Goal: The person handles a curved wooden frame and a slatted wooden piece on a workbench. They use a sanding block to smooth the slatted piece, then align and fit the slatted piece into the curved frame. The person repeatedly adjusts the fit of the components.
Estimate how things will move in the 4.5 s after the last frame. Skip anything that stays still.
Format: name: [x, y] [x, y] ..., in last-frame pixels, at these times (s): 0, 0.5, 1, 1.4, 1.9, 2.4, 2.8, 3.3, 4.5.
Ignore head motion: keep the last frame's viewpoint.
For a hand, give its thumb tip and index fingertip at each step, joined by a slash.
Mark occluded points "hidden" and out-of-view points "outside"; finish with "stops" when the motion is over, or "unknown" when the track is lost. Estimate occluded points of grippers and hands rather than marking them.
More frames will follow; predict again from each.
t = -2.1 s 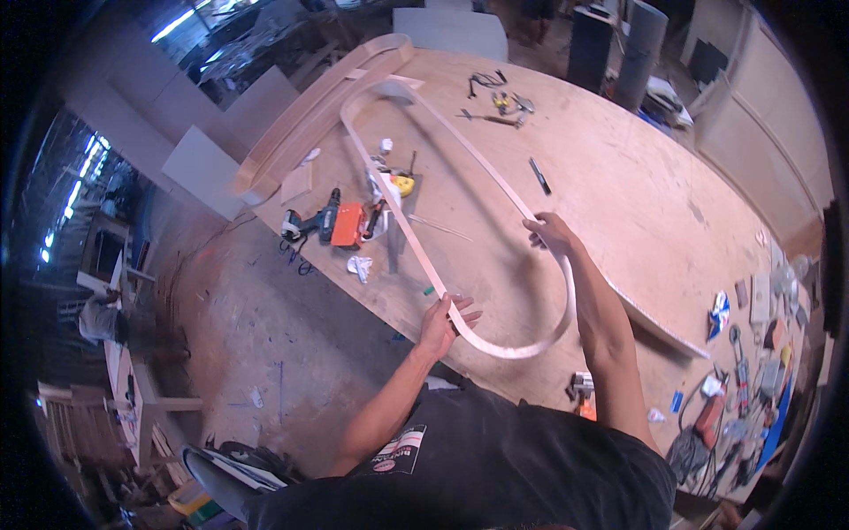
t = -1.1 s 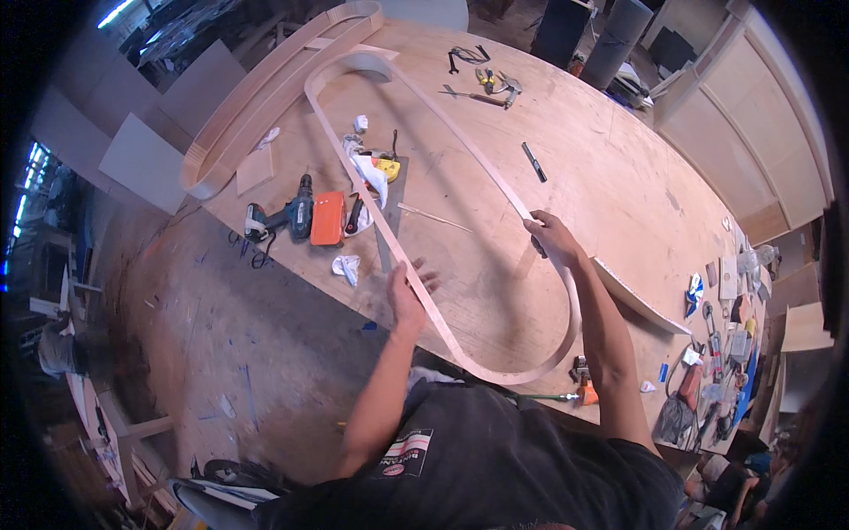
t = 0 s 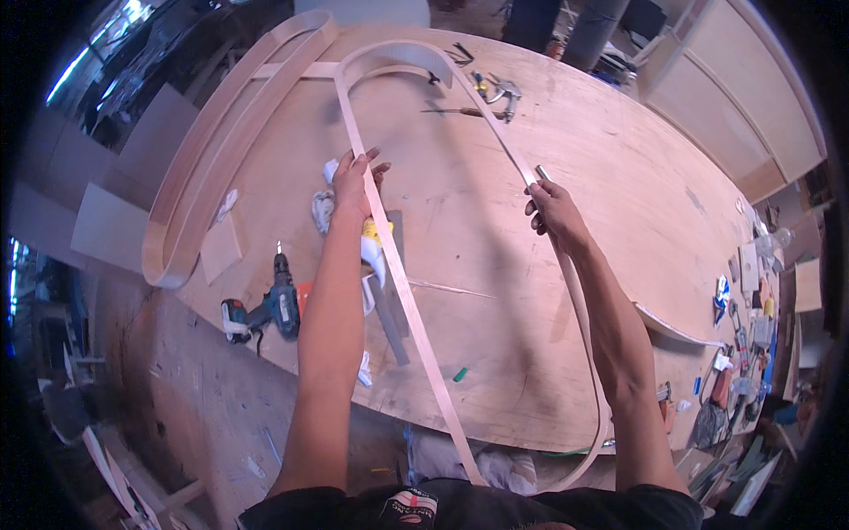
oval curved wooden frame: [535, 189] [614, 228] [592, 220] [591, 257] [584, 256] [584, 241] [570, 271] [584, 289] [572, 291]
slatted bendable wooden piece: [671, 330] [671, 330] [671, 330] [671, 330] [671, 330] [670, 330] [670, 331] [683, 351] [569, 410]
left hand: [362, 155]/[363, 146] [499, 111]/[503, 109] [495, 124]/[494, 130] [430, 268]/[425, 266] [458, 438]/[454, 445] [516, 427]/[508, 414] [512, 418]/[508, 409] [533, 438]/[523, 426] [514, 445]/[498, 412]
right hand: [534, 185]/[526, 196] [618, 219]/[608, 223] [602, 218]/[591, 216] [666, 262]/[660, 260] [717, 336]/[725, 323] [674, 331]/[678, 316] [675, 325]/[676, 317] [697, 328]/[695, 322] [568, 375]/[554, 373]

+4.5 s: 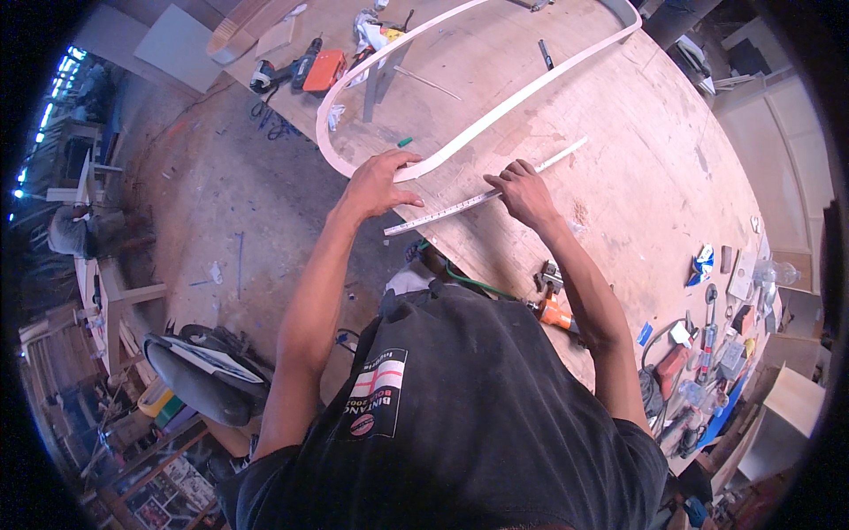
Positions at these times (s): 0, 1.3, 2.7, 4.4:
oval curved wooden frame: [520, 97] [515, 89] [522, 101] [541, 104]
slatted bendable wooden piece: [484, 196] [481, 189] [469, 186] [514, 156]
left hand: [419, 205]/[417, 162] [414, 165]/[406, 147] [415, 204]/[417, 175] [417, 208]/[421, 189]
right hand: [505, 193]/[492, 183] [472, 140]/[476, 133] [467, 190]/[459, 186] [566, 90]/[569, 102]

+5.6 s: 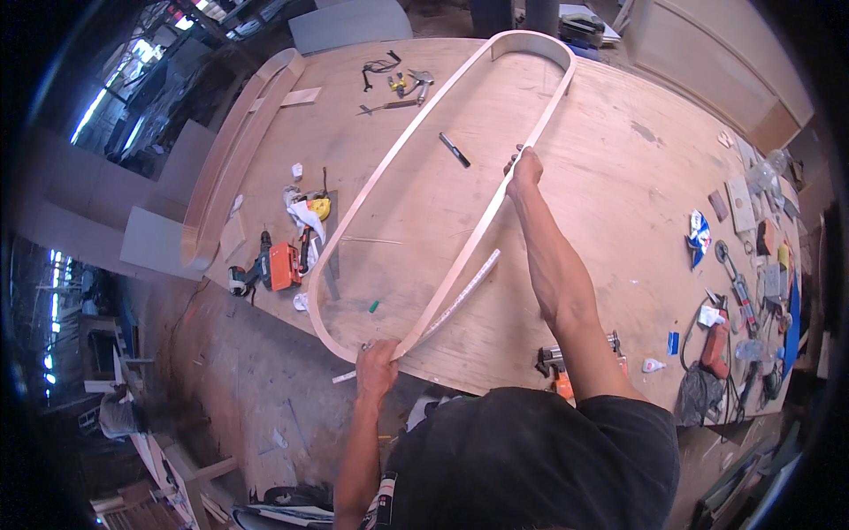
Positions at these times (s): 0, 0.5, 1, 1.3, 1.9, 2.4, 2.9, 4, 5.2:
oval curved wooden frame: [507, 183] [559, 221] [554, 223] [531, 243] [523, 239] [526, 234] [519, 251] [501, 265] [506, 263]
slatted bendable wooden piece: [435, 325] [435, 325] [435, 325] [435, 325] [428, 313] [412, 325] [375, 344] [346, 356] [354, 354]
left hand: [393, 358]/[398, 343] [387, 336]/[396, 325] [386, 328]/[395, 317] [388, 328]/[397, 319] [378, 330]/[386, 320] [386, 341]/[388, 322] [408, 335]/[405, 318] [414, 332]/[410, 317] [418, 328]/[415, 314]
right hand: [528, 147]/[516, 145] [592, 194]/[582, 187] [580, 206]/[573, 203] [535, 253]/[541, 241] [503, 264]/[502, 251] [494, 286]/[493, 271] [447, 324]/[443, 312] [427, 322]/[422, 312] [425, 321]/[418, 309]

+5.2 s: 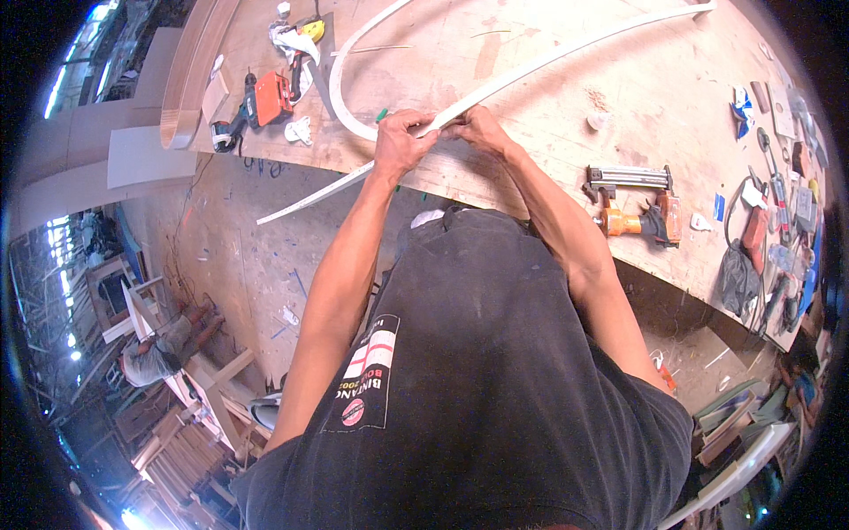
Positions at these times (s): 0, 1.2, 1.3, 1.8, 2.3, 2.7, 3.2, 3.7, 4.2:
slatted bendable wooden piece: [358, 174] [356, 173] [356, 173] [356, 173] [358, 173] [358, 170] [345, 179] stops
orange pneumatic nail gun: [635, 209] [635, 209] [635, 209] [635, 209] [635, 209] [640, 215] [643, 236] [504, 133] [497, 131]
left hand: [437, 133]/[433, 117] [434, 131]/[430, 116] [435, 131]/[431, 115] [434, 130]/[432, 115] [437, 136]/[433, 124] [438, 134]/[438, 121] [445, 135]/[448, 123] [452, 133]/[454, 123] [452, 132]/[454, 128]
right hand: [444, 133]/[435, 119] [441, 135]/[434, 121] [440, 136]/[435, 121] [441, 137]/[434, 119] [636, 202]/[648, 213] [641, 218]/[641, 225] [653, 217]/[662, 209] [475, 128]/[488, 108] [464, 129]/[477, 107]

